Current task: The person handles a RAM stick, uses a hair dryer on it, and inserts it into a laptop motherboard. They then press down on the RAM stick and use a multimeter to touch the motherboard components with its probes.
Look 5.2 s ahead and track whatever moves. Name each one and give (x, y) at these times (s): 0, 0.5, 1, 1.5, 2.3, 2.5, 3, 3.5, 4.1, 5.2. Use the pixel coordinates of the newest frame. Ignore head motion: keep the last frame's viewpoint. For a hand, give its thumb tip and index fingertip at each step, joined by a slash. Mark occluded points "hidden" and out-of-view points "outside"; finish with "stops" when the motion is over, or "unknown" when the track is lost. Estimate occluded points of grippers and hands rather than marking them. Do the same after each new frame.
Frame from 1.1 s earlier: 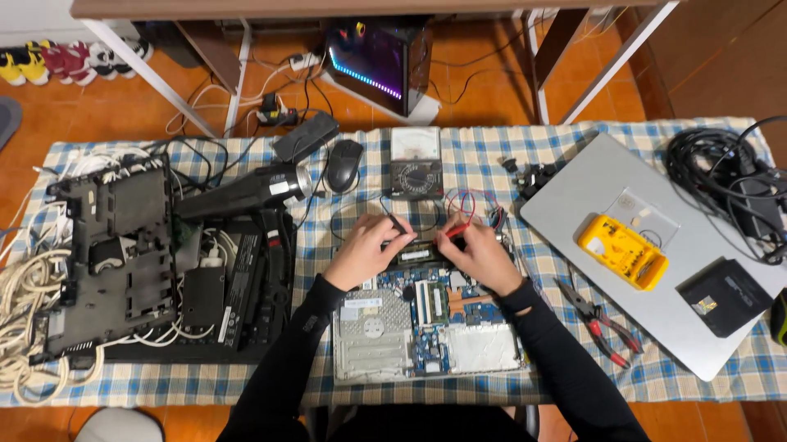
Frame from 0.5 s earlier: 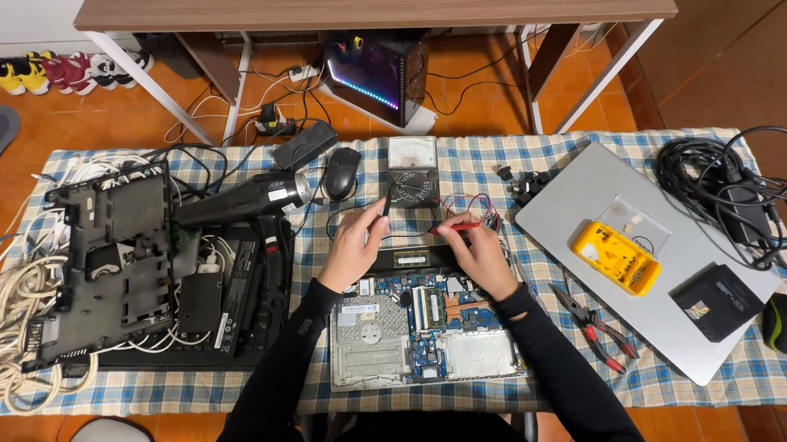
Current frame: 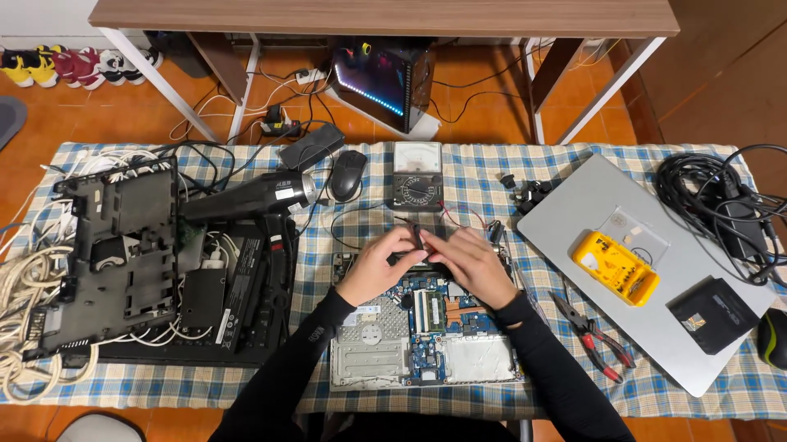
red multimeter probe: (429, 248) (419, 241) (403, 223) (403, 210) (402, 206) (401, 211) (404, 212) (404, 215) (384, 213) (447, 185)
black multimeter probe: (416, 236) (411, 238) (394, 222) (395, 209) (394, 205) (392, 210) (396, 211) (395, 211) (378, 212) hidden
left hand: (421, 257)/(416, 244) (417, 246)/(422, 234) (391, 226)/(393, 218) (387, 217)/(388, 207) (386, 215)/(389, 204) (387, 216)/(388, 207) (393, 216)/(395, 210) (397, 220)/(398, 206) (399, 224)/(403, 210) (402, 224)/(404, 204)
right hand: (433, 261)/(427, 227) (432, 272)/(433, 227) (504, 318)/(510, 316) (516, 330)/(520, 331) (511, 330)/(515, 333) (512, 327)/(516, 331) (514, 315)/(520, 321) (545, 303)/(552, 308) (408, 235)/(415, 224) (462, 201)/(463, 192)

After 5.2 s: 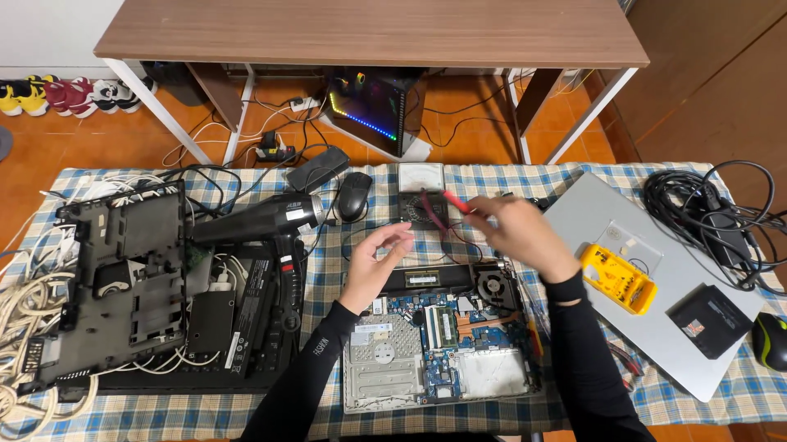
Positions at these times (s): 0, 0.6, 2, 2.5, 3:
red multimeter probe: (460, 204) (517, 185) (501, 222) stops
RAM stick with white label: (422, 280) (422, 280) (422, 280) (435, 278) (441, 273)
left hand: (410, 243)/(410, 224) (400, 244)/(399, 226) (435, 304)/(432, 271) (430, 283)/(427, 268) (434, 278)/(434, 262)
right hand: (468, 220)/(468, 211) (523, 204)/(523, 195) (486, 266)/(479, 254) (479, 265)/(475, 257) (458, 280)/(460, 273)

